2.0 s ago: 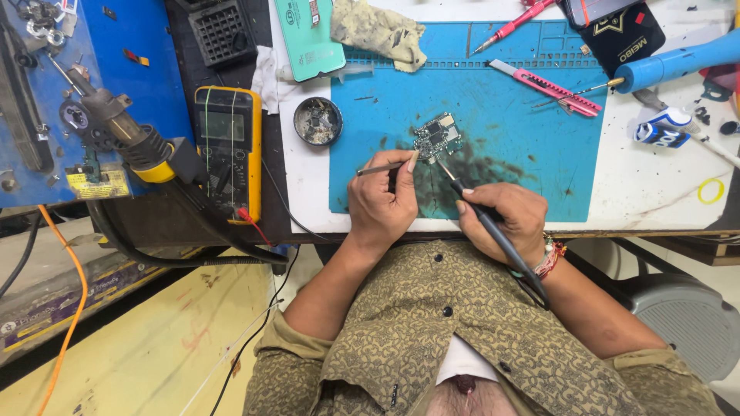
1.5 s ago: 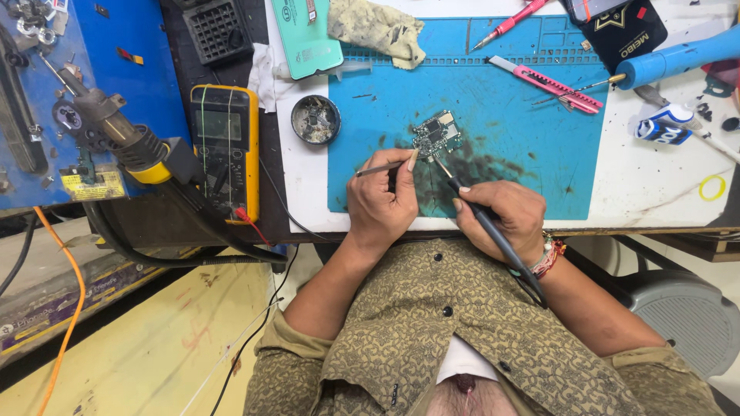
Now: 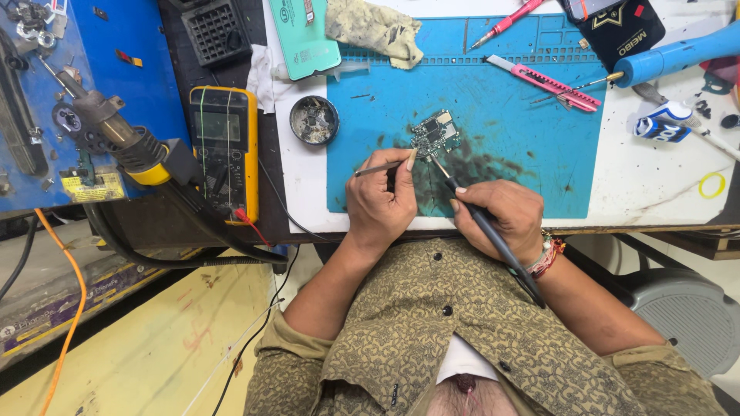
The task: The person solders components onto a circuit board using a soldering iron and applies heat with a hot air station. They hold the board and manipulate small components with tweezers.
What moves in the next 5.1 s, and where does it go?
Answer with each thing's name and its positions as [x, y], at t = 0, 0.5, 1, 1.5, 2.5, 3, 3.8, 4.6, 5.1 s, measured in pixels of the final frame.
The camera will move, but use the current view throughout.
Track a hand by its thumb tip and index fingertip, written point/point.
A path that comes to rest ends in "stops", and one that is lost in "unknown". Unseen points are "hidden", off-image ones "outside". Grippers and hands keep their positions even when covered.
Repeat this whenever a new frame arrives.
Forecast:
dark grey soldering iron: [474, 209] [472, 209] [472, 209] [472, 210] [472, 210] [472, 211] [465, 148] [506, 200] [486, 209]
metal tweezers: hidden [387, 166] [387, 167] [386, 167] [386, 167] [386, 167] [353, 170] [394, 167] [400, 169]
right hand: [456, 202]/[463, 194] [456, 202]/[463, 194] [456, 202]/[462, 194] [456, 202]/[462, 194] [455, 203]/[459, 195] [456, 204]/[461, 195] [421, 179]/[454, 120] [493, 195]/[495, 172] [472, 201]/[483, 194]

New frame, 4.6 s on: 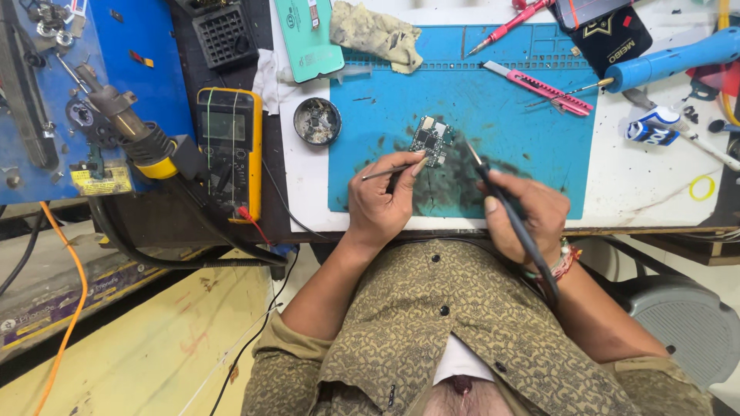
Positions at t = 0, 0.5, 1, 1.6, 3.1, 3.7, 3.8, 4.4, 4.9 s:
dark grey soldering iron: [503, 201] [484, 211] [484, 209] [483, 207] [483, 209] [484, 207] [483, 206] [477, 199] [475, 199]
right hand: [490, 197]/[492, 174] [470, 203]/[481, 196] [470, 201]/[480, 194] [468, 201]/[479, 194] [468, 201]/[477, 195] [469, 200]/[481, 191] [468, 199]/[480, 190] [460, 199]/[472, 186] [460, 196]/[472, 184]

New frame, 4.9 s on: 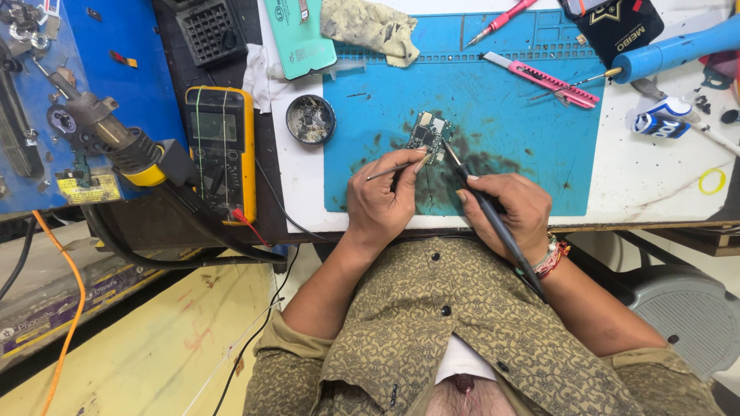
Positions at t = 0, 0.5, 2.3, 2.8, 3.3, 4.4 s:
dark grey soldering iron: [478, 195] [488, 194] hidden hidden hidden outside
metal tweezers: [398, 168] [395, 166] [387, 99] stops
black and yellow hot air gun: [143, 172] [143, 172] [143, 172] [143, 172] [135, 172] [460, 195]
left hand: [418, 162]/[419, 153] [418, 163]/[418, 151] [281, 287]/[271, 281] [276, 274]/[259, 267] [209, 218]/[189, 222] [416, 300]/[392, 291]
right hand: [462, 193]/[474, 181] [476, 193]/[490, 183] unknown

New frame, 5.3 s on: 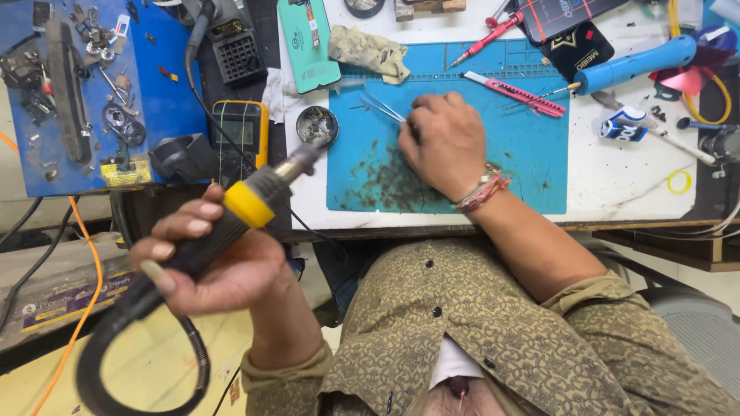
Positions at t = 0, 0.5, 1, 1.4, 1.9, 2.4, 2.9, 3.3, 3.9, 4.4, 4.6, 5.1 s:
metal tweezers: [387, 112] [444, 129] [502, 147] [505, 142] [504, 142] [495, 142] [492, 142] [488, 140] stops
black and yellow hot air gun: [247, 205] [368, 80] [369, 51] [396, 31] [395, 5] outside outside outside [395, 3] [399, 10] stops
left hand: [154, 277]/[163, 246] [324, 61]/[327, 82] [326, 66]/[324, 84] [384, 29]/[379, 47] [377, 43]/[369, 66] stops
right hand: [401, 125]/[412, 125] [492, 132]/[499, 129] [479, 141]/[487, 129] [481, 139]/[485, 126] [478, 137]/[484, 126] [474, 139]/[477, 129] [471, 141]/[475, 131] [469, 138]/[472, 128] stops

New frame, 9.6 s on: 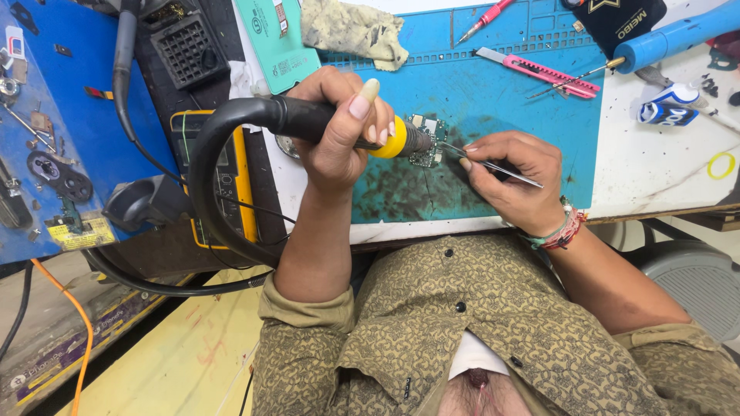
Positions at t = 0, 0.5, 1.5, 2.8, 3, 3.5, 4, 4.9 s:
metal tweezers: [489, 165] [489, 165] [489, 165] [489, 165] [489, 165] [488, 165] [490, 164] [530, 145]
right hand: [469, 162]/[473, 155] [469, 162]/[473, 155] [468, 162]/[473, 155] [468, 163]/[473, 156] [469, 162]/[473, 155] [468, 162]/[472, 155] [470, 162]/[472, 155] [509, 141]/[516, 133]

